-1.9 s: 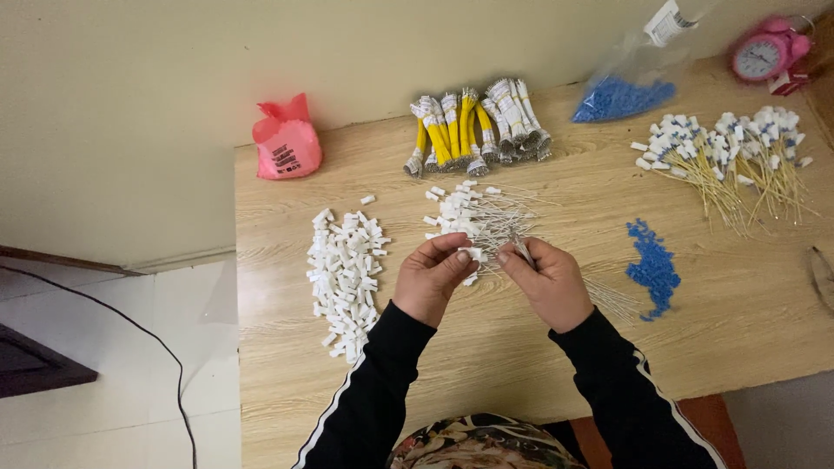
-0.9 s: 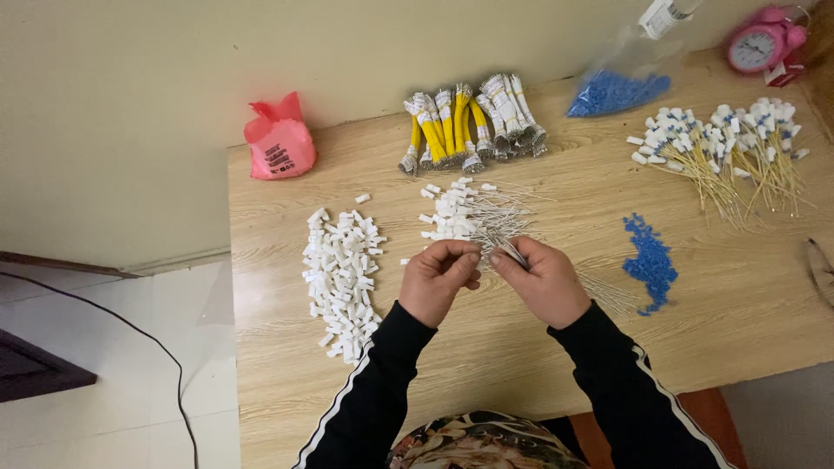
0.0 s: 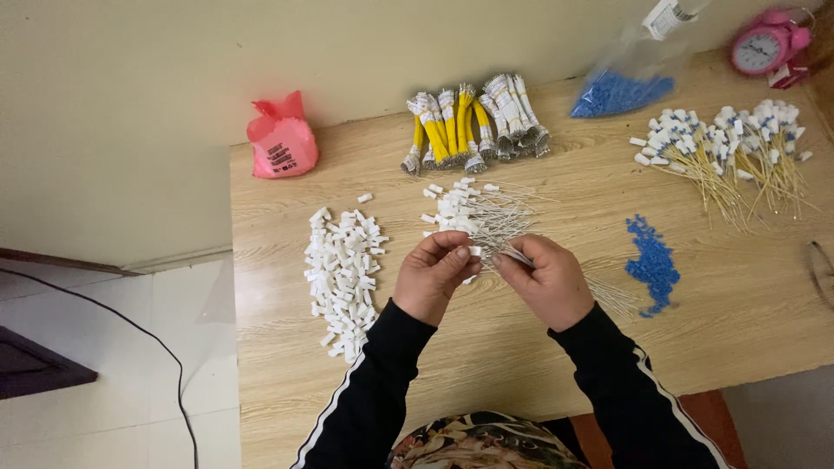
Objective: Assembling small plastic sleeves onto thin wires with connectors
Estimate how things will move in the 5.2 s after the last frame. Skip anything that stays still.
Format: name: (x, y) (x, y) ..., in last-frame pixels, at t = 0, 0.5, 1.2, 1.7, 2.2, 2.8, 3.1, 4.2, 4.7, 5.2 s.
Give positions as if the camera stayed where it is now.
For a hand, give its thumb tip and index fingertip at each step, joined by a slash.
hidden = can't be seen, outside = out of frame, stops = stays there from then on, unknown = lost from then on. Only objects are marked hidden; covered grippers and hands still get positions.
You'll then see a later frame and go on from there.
bunch of thin white wires: (520, 257) (521, 257) (524, 255) (520, 251) (511, 248) (511, 241) (562, 206) (525, 237) (523, 235) (538, 220)
white plastic connector sleeve: (476, 251) (479, 251) (480, 250) (482, 250) (479, 246) (486, 242) (463, 226) hidden hidden hidden
white plastic connector sleeve: (365, 197) (365, 197) (365, 197) (365, 197) (365, 197) (365, 197) (365, 197) (365, 197) (365, 197) (404, 204)
left hand: (466, 251)/(465, 239) (469, 254)/(465, 236) (471, 252)/(468, 234) (472, 252)/(468, 236) (472, 247)/(466, 232) (480, 243)/(475, 231) (469, 229)/(466, 218) (487, 229)/(491, 238) (461, 223)/(467, 224) (370, 205)/(368, 203)
right hand: (502, 258)/(504, 254) (502, 255)/(506, 254) (502, 255)/(503, 254) (509, 254)/(508, 253) (498, 250)/(500, 247) (501, 245)/(504, 247) (546, 201)/(535, 214) (501, 242)/(505, 239) (510, 235)/(513, 248) (522, 225)/(521, 239)

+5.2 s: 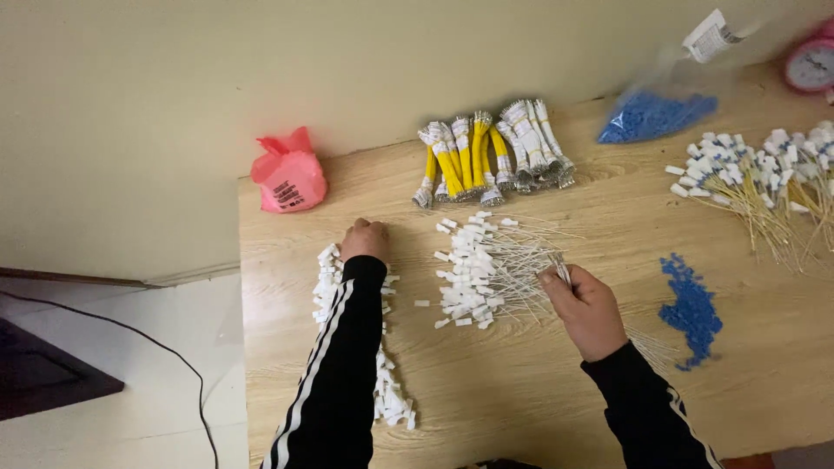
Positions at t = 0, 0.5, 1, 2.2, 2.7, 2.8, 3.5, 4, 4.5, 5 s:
bunch of thin white wires: (564, 275) (539, 309) (548, 318) (566, 275) (564, 278) (557, 281) (538, 302) (548, 299) (549, 303) (544, 311)
white plastic connector sleeve: (417, 251) (473, 273) (493, 303) (482, 270) hidden hidden hidden hidden hidden hidden
left hand: (384, 234)/(381, 231) (466, 269)/(471, 259) (477, 288)/(487, 283) (486, 265)/(480, 261) (403, 276)/(395, 269) (397, 278)/(391, 272) (502, 296)/(507, 286) (500, 296)/(502, 294) (483, 288)/(490, 285) (492, 291)/(496, 292)
right hand: (546, 280)/(546, 294) (512, 305)/(513, 305) (523, 317)/(531, 314) (552, 267)/(546, 266) (564, 281)/(558, 290) (553, 287)/(549, 291) (530, 302)/(529, 307) (534, 295)/(531, 304) (527, 304)/(528, 304) (518, 314)/(524, 309)

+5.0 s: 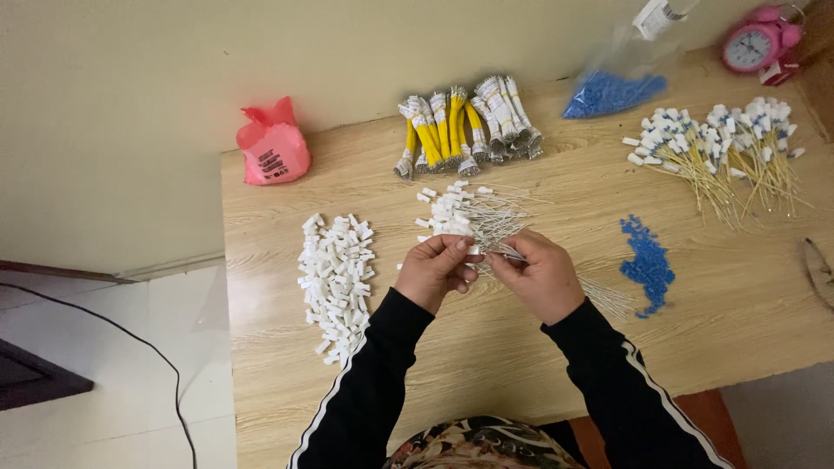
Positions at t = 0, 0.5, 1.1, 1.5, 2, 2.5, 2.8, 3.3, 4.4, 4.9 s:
bunch of thin white wires: (513, 254) (509, 249) (512, 234) (585, 208) (537, 231) (517, 242) (533, 227) (517, 248) (511, 244) (506, 244)
left hand: (467, 240)/(471, 243) (468, 239)/(469, 243) (473, 236)/(472, 235) (420, 231)/(413, 215) (385, 232)/(381, 224) (482, 245)/(480, 236) (476, 242)/(478, 240) (477, 243)/(478, 243) (463, 237)/(465, 225) (460, 236)/(461, 224)
right hand: (490, 258)/(496, 254) (490, 255)/(496, 253) (497, 233)/(499, 238) (579, 206)/(574, 213) (536, 232)/(535, 230) (503, 246)/(501, 245) (522, 228)/(513, 236) (492, 248)/(495, 244) stops

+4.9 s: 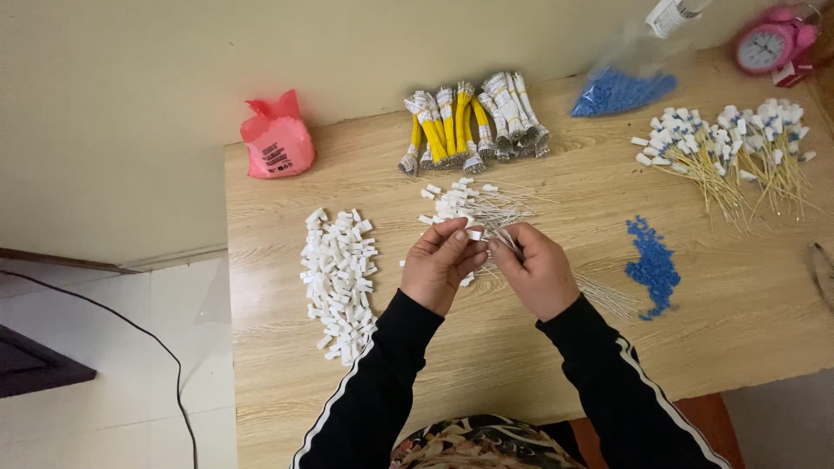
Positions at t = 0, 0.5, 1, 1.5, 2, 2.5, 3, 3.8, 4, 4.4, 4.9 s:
bunch of thin white wires: (511, 242) (503, 233) (564, 212) (516, 228) (498, 247) (508, 247) (515, 247) (517, 247) (517, 246) (512, 246) (505, 247)
left hand: (464, 233)/(465, 222) (475, 232)/(469, 222) (378, 212)/(354, 201) (380, 213)/(373, 213) (480, 245)/(480, 240) (479, 248)/(482, 245) (473, 244)/(473, 237) (464, 245)/(468, 233) stops
right hand: (496, 246)/(498, 245) (496, 238)/(495, 240) (557, 212)/(548, 218) (513, 234)/(512, 235) (495, 253)/(492, 250) (496, 251)/(496, 254) (497, 252)/(497, 246) (501, 250)/(504, 243) (500, 249)/(501, 242) (498, 251)/(501, 243) (494, 250)/(492, 246)

